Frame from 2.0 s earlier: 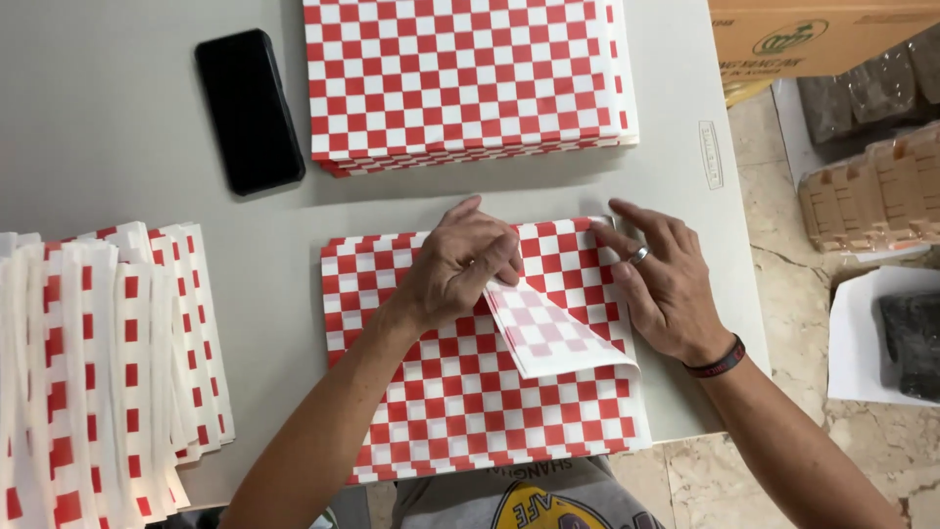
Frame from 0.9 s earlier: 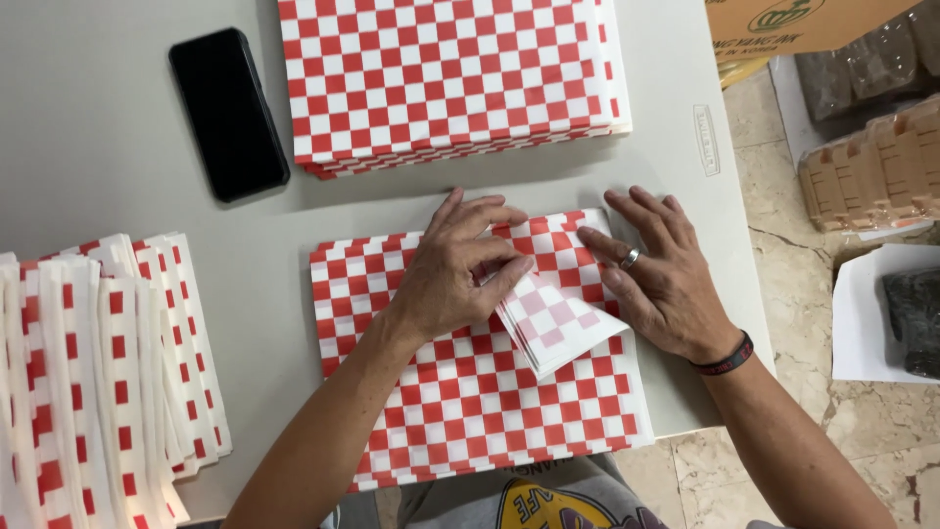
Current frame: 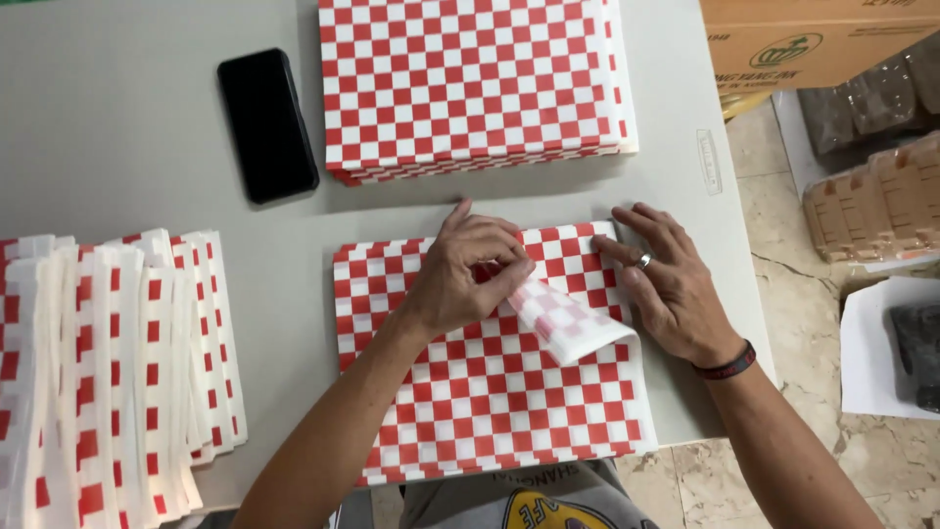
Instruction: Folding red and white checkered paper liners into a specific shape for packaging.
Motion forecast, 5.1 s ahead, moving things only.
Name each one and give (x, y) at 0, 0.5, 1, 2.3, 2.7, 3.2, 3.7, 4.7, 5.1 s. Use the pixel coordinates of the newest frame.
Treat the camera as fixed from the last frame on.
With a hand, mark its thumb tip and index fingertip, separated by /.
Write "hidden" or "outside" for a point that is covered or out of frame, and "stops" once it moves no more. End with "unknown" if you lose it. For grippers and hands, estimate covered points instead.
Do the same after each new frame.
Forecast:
bunch of red and white checkered paper liners: (552, 320) (557, 318) (550, 329) (553, 320) (554, 314) (555, 293) (550, 328) stops
left hand: (531, 269)/(516, 282) (531, 267)/(522, 271) (526, 252)/(511, 285) (534, 270)/(538, 258) (533, 258)/(542, 233) (520, 254)/(519, 266) (537, 266)/(516, 281) (540, 271)/(515, 278) (541, 276)/(521, 242)
right hand: (625, 269)/(595, 238) (636, 275)/(605, 228) (633, 267)/(600, 236) (618, 274)/(608, 256) (624, 343)/(585, 299) (629, 277)/(605, 233) (613, 279)/(587, 243) (612, 280)/(583, 246) (644, 270)/(614, 216)

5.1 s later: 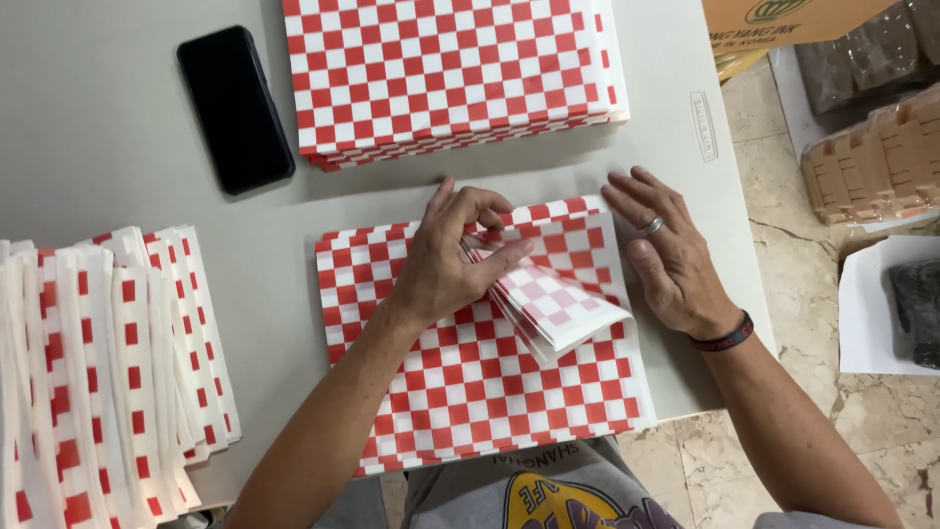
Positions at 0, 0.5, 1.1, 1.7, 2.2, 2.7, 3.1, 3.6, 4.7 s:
left hand: (531, 255)/(509, 221) (529, 248)/(504, 259) (527, 242)/(495, 266) (527, 252)/(514, 225) (532, 242)/(506, 256) (532, 253)/(512, 221) (531, 249)/(505, 258) (530, 255)/(514, 244) (528, 243)/(498, 260)
right hand: (637, 243)/(604, 188) (603, 255)/(577, 219) (622, 244)/(586, 210) (634, 243)/(612, 180) (620, 242)/(585, 214) (638, 242)/(604, 188) (622, 241)/(584, 209) (641, 241)/(608, 184) (626, 241)/(589, 211)

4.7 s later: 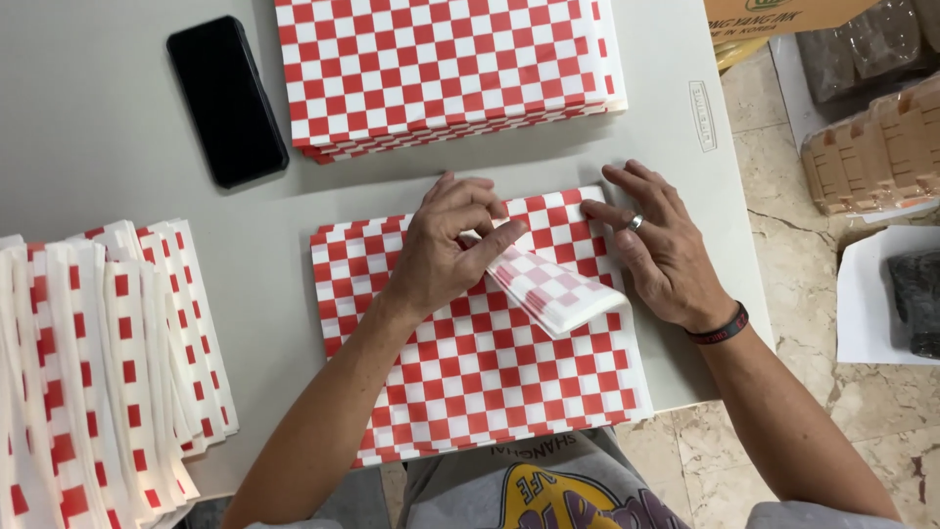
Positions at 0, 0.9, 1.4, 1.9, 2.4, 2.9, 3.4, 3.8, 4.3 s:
left hand: (523, 233)/(493, 251) (525, 238)/(504, 244) (523, 237)/(501, 245) (519, 225)/(497, 248) (527, 240)/(501, 243) (523, 226)/(495, 246) (524, 238)/(504, 241) (522, 245)/(512, 233) (511, 234)/(512, 229)
right hand: (621, 231)/(585, 201) (623, 234)/(586, 196) (616, 240)/(581, 197) (630, 231)/(590, 194) (624, 237)/(590, 188) (619, 235)/(588, 199) (622, 233)/(594, 180) (631, 234)/(607, 172) (631, 235)/(604, 176)

